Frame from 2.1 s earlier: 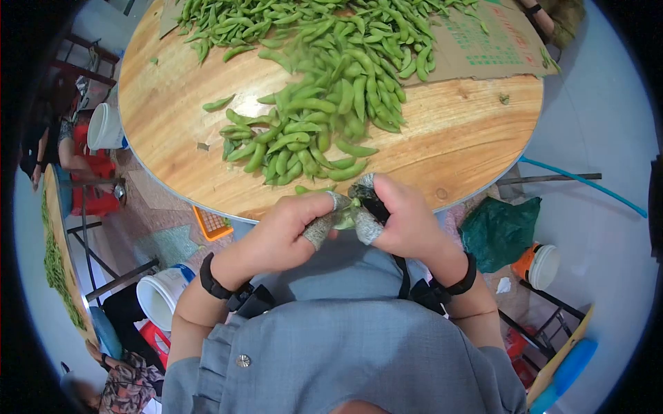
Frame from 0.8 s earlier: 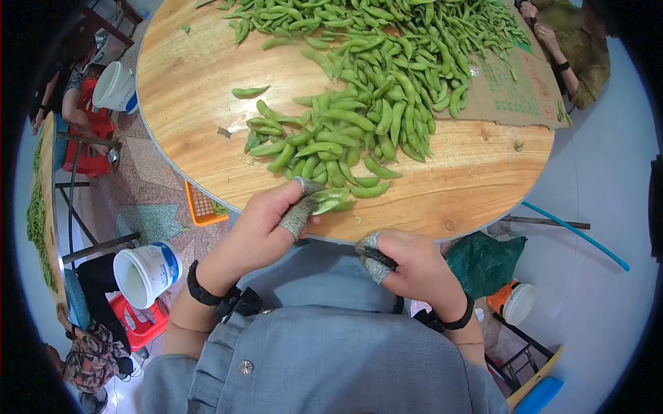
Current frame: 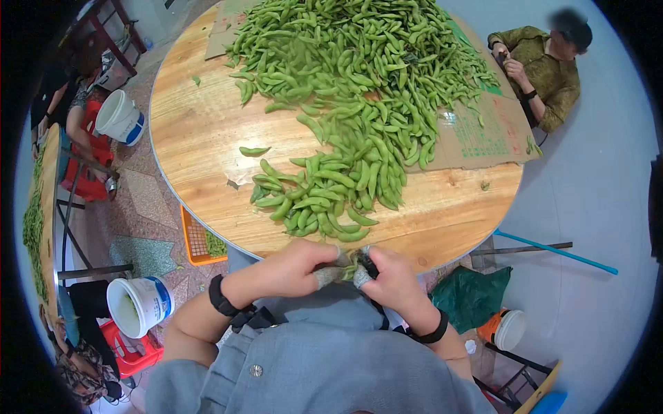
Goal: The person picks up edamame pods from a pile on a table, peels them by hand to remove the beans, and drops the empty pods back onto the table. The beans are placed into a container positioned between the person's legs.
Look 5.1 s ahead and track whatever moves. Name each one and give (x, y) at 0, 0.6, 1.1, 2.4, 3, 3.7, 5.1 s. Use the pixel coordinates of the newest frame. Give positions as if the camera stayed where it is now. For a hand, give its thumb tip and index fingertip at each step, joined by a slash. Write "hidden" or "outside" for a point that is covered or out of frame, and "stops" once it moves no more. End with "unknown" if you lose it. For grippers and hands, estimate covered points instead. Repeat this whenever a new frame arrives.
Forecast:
black peeling tool: (368, 265) (379, 226) (400, 240) (409, 243) (410, 241) (410, 241) (384, 248)
green edamame pod: (349, 267) (187, 231) hidden hidden hidden hidden hidden
green edamame pod: (360, 217) (361, 214) (378, 221) (386, 224) (392, 223) (393, 224) (365, 236)
left hand: (335, 274)/(342, 268) (183, 246)/(181, 229) (338, 280)/(343, 274) (363, 220)/(361, 212) (373, 219)/(371, 214) (172, 249)/(171, 233) (359, 253)/(359, 247)
right hand: (359, 272)/(363, 258) (381, 234)/(381, 219) (389, 244)/(392, 231) (395, 245)/(396, 235) (395, 245)/(397, 235) (396, 244)/(396, 232) (380, 261)/(369, 231)

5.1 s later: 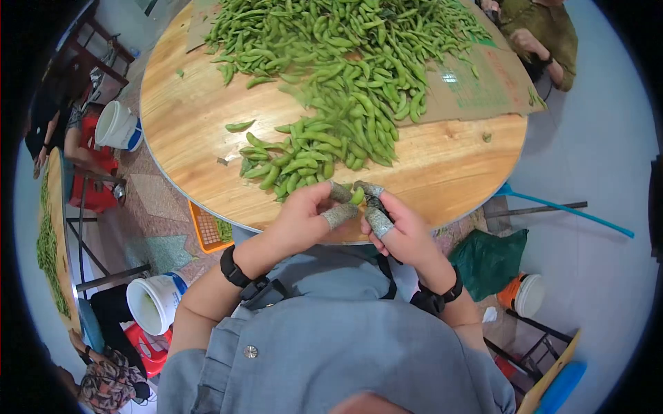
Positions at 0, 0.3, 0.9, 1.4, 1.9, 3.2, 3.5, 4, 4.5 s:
black peeling tool: (377, 205) (379, 206) (377, 209) (382, 201) (385, 206) (364, 223) (366, 226) (366, 214) (373, 222)
green edamame pod: (357, 196) (358, 195) (359, 200) (367, 188) (358, 210) hidden hidden hidden hidden
green edamame pod: (346, 198) (346, 198) (346, 198) (346, 198) (346, 198) (328, 171) (332, 188) (345, 206) (351, 221)
left hand: (350, 212)/(350, 207) (346, 206)/(346, 200) (346, 215)/(337, 205) (349, 204)/(348, 200) (342, 234)/(348, 221) (330, 188)/(338, 188) (328, 207)/(332, 207) (339, 222)/(341, 210) (347, 239)/(339, 232)
right hand: (373, 219)/(360, 189) (375, 222)/(359, 193) (374, 220)/(356, 195) (380, 215)/(366, 187) (367, 212)/(368, 200) (351, 229)/(350, 214) (352, 239)/(350, 220) (362, 225)/(348, 199) (372, 233)/(356, 216)

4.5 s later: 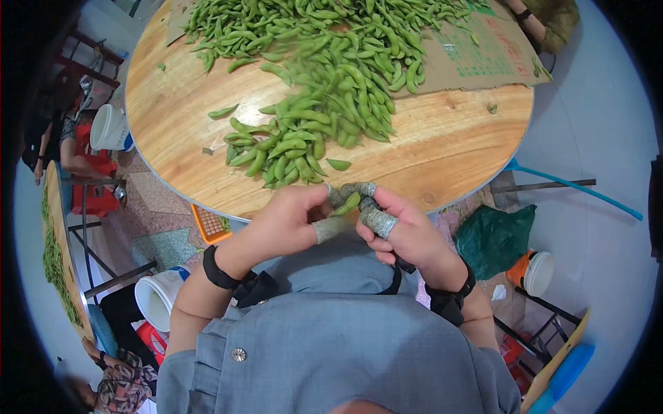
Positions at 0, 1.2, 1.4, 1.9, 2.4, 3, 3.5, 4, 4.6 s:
black peeling tool: (370, 206) (370, 197) (372, 195) (361, 202) (355, 213) (370, 197) (361, 197) (360, 201) (373, 199)
green edamame pod: (347, 204) (349, 190) (353, 194) (351, 201) (166, 204) hidden hidden hidden hidden
short green edamame pod: (339, 164) (339, 164) (339, 164) (339, 164) (339, 164) (337, 176) (335, 186) (343, 199) (342, 192)
left hand: (341, 226)/(332, 218) (327, 210)/(331, 205) (332, 216)/(337, 224) (333, 224)/(335, 213) (177, 210)/(169, 199) (319, 211)/(315, 204) (327, 204)/(326, 197) (333, 210)/(334, 208) (343, 216)/(337, 204)
right hand: (369, 218)/(350, 199) (358, 203)/(363, 187) (356, 208)/(360, 193) (348, 216)/(358, 194) (345, 231)/(335, 215) (353, 207)/(353, 185) (360, 214)/(344, 191) (359, 214)/(342, 200) (357, 199)/(345, 189)

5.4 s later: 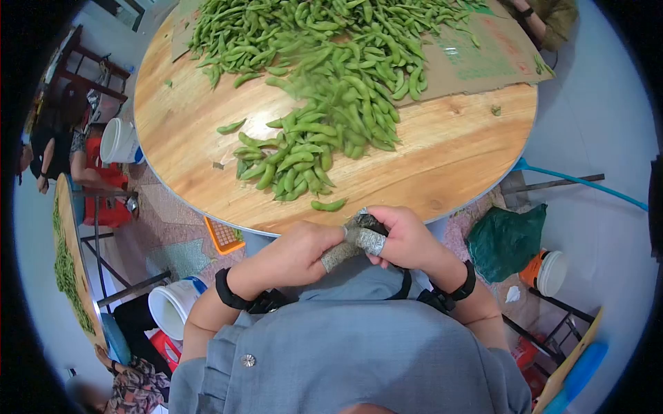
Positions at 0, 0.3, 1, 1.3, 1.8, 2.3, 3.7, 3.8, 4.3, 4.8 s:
black peeling tool: (372, 224) (369, 232) (362, 219) (359, 213) (383, 204) (372, 208) (378, 212) (378, 210) (372, 213) (380, 219)
curved green edamame pod: (328, 206) (328, 206) (324, 202) (326, 198) (337, 193) (349, 195) (358, 219) (356, 213) (355, 208) (342, 203)
left hand: (333, 260)/(342, 251) (324, 264)/(336, 251) (191, 226)/(181, 219) (330, 219)/(332, 214) (337, 209)/(343, 202) (347, 211)/(351, 209) (345, 216)/(347, 237) (346, 216)/(344, 235) (347, 226)/(340, 229) (330, 195)/(338, 195)
right hand: (354, 242)/(357, 240) (349, 251)/(351, 235) (347, 223)/(341, 207) (341, 221)/(345, 207) (377, 217)/(366, 192) (372, 221)/(358, 196) (359, 230)/(358, 215) (357, 229)/(360, 212) (361, 225)/(368, 208) (358, 237)/(358, 222)

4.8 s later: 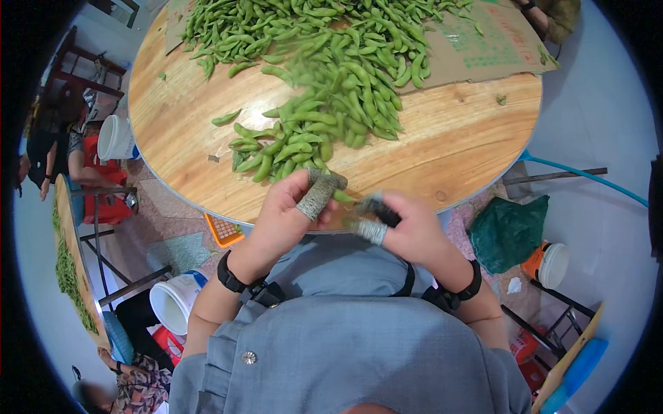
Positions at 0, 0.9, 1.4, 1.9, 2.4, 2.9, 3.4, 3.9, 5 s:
black peeling tool: (383, 212) (369, 202) (369, 209) (374, 202) (372, 208) (351, 225) (383, 205) (386, 203) (403, 190)
curved green edamame pod: (343, 196) (345, 188) (351, 208) (352, 216) (325, 208) hidden hidden hidden hidden
small green bean: hidden hidden hidden hidden (346, 223) (350, 220) (355, 217) (359, 214) (374, 197)
left hand: (329, 187)/(338, 187) (339, 211)/(338, 202) (331, 210)/(342, 207) (332, 211)/(345, 223) (310, 215)/(311, 211) (189, 223)/(185, 207) (344, 230)/(346, 215) (351, 225)/(357, 212) (352, 220)/(354, 204)
right hand: (360, 231)/(360, 215) (368, 220)/(352, 191) (361, 219)/(344, 205) (360, 221)/(353, 214) (367, 225)/(372, 209) (354, 232)/(354, 222) (360, 216)/(361, 217) (362, 226)/(363, 212) (381, 203)/(380, 190)

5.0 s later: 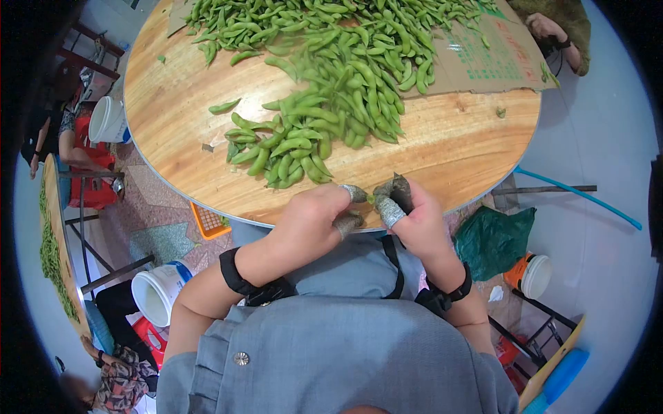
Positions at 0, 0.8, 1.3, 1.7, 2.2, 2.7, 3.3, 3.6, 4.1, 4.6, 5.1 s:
black peeling tool: (401, 195) (340, 187) (334, 181) (360, 188) (368, 190) (366, 188) (369, 194) (371, 198) (356, 198) (361, 198) (366, 205)
green edamame pod: hidden (314, 171) (314, 171) (343, 181) (339, 172) (345, 180) (352, 182) (349, 185) (344, 200) (339, 190) (341, 201)
left hand: (348, 221)/(351, 205) (264, 203)/(265, 189) (238, 203)/(232, 185) (334, 183)/(339, 185) (335, 196)/(340, 194) (334, 203)/(331, 193) (330, 197)/(325, 195) (333, 201)/(339, 212) (326, 227)/(333, 219) (322, 214)/(343, 185) (315, 229)/(337, 195)
right hand: (378, 206)/(378, 192) (328, 202)/(336, 186) (334, 191)/(343, 180) (345, 197)/(358, 187) (364, 210)/(352, 185) (368, 209)/(346, 176) (367, 214)/(349, 181) (372, 212)/(352, 188) (355, 218)/(361, 199) (356, 209)/(362, 195) (356, 222)/(363, 206)

